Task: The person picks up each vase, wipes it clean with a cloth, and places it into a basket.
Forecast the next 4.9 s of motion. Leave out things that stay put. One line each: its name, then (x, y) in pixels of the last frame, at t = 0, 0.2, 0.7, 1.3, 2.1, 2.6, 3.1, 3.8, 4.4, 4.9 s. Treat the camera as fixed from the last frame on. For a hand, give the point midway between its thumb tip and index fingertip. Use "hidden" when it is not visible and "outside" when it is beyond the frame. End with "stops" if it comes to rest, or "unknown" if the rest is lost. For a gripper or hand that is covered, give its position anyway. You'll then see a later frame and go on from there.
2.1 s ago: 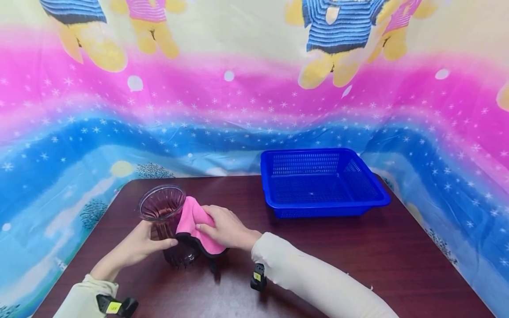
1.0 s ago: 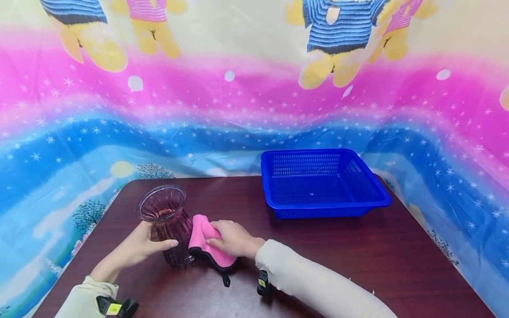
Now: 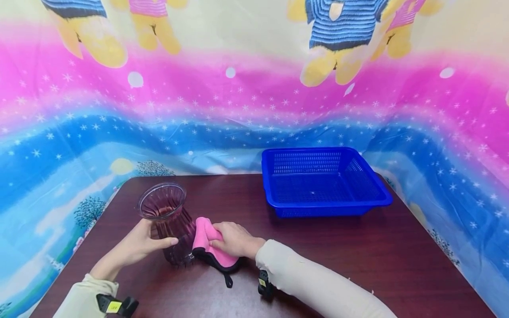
pink cloth with black trim: (213, 245) (213, 245) (211, 239) (203, 230) (198, 224) (198, 224) (201, 229) (207, 237) (211, 242) (212, 244)
right hand: (212, 240) (212, 240) (211, 233) (203, 222) (198, 216) (197, 217) (200, 223) (205, 230) (210, 237) (211, 239)

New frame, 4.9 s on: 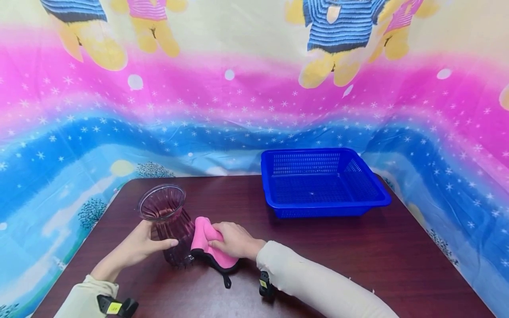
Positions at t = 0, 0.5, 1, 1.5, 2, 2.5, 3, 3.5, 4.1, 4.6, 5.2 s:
pink cloth with black trim: (212, 245) (211, 241) (204, 233) (200, 226) (198, 222) (197, 223) (199, 228) (205, 235) (211, 243) stops
right hand: (211, 240) (211, 235) (205, 224) (200, 216) (198, 213) (197, 213) (198, 220) (204, 230) (211, 239) stops

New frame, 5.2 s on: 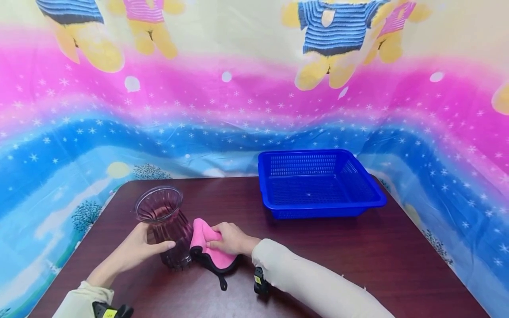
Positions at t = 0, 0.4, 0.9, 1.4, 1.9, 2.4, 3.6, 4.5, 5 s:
pink cloth with black trim: (210, 246) (210, 246) (211, 245) (211, 246) (210, 246) (209, 246) (207, 234) (195, 220) (194, 221)
right hand: (208, 244) (208, 243) (208, 241) (208, 242) (208, 241) (208, 242) (205, 230) (192, 213) (190, 216)

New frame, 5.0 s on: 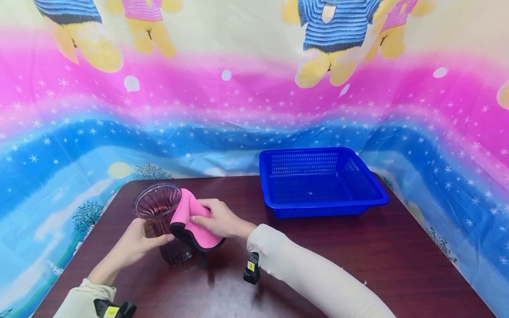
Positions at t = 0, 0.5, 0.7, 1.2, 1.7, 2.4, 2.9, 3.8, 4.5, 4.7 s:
pink cloth with black trim: (195, 221) (198, 228) (200, 232) (205, 239) (207, 243) (206, 240) (199, 228) (194, 221) (197, 226) (198, 229)
right hand: (190, 216) (194, 222) (196, 227) (202, 237) (206, 241) (204, 236) (196, 221) (189, 215) (192, 221) (194, 224)

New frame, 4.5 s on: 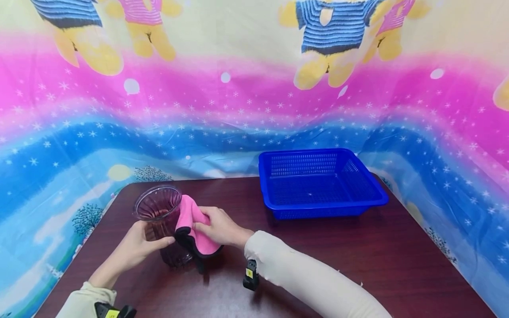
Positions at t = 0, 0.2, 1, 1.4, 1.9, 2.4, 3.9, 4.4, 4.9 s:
pink cloth with black trim: (196, 227) (198, 230) (206, 240) (208, 243) (207, 243) (207, 243) (194, 219) (193, 220) (195, 224)
right hand: (192, 223) (194, 225) (202, 236) (204, 239) (205, 241) (205, 239) (190, 210) (190, 212) (192, 218)

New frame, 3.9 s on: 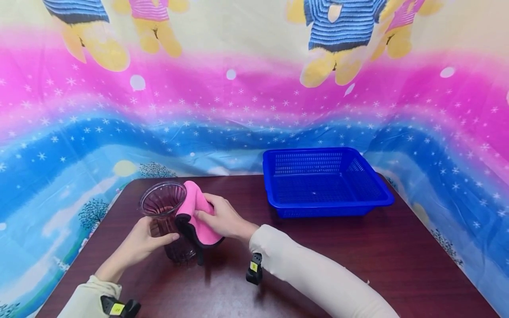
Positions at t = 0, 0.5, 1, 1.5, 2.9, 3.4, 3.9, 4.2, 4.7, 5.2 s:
pink cloth with black trim: (198, 216) (198, 217) (199, 221) (204, 230) (212, 239) (209, 234) (202, 224) (200, 220) stops
right hand: (194, 207) (194, 209) (196, 215) (202, 223) (209, 235) (206, 228) (200, 215) (197, 210) stops

